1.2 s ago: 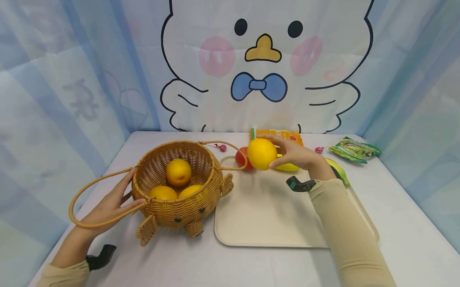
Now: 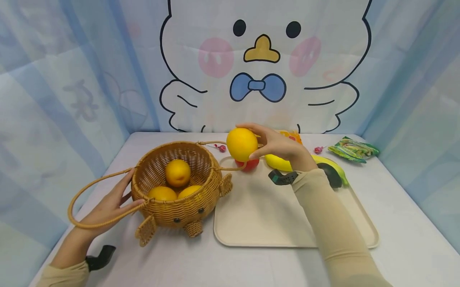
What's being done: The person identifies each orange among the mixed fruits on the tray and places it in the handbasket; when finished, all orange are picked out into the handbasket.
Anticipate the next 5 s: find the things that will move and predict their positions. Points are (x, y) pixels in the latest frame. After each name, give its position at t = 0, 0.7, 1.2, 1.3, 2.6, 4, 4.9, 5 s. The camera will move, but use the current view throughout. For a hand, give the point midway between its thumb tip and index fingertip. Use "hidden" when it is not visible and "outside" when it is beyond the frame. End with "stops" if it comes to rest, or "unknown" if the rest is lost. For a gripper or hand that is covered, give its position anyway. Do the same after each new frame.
orange: (242, 144) (221, 148) (210, 150) (208, 150) (179, 152) (180, 158) stops
right hand: (243, 142) (223, 145) (211, 148) (210, 148) (179, 151) (178, 155) stops

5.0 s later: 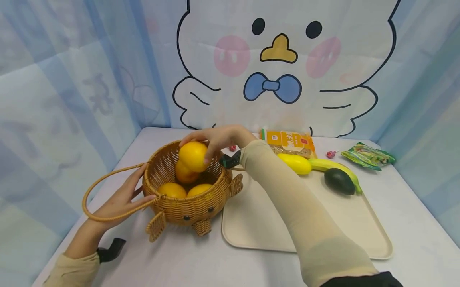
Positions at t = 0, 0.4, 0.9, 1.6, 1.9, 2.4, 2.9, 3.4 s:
orange: (194, 156) (189, 174) (190, 175) (191, 174) (194, 171) (202, 168) (204, 172) (204, 172)
right hand: (195, 155) (198, 164) (188, 171) (189, 172) (189, 171) (197, 167) stops

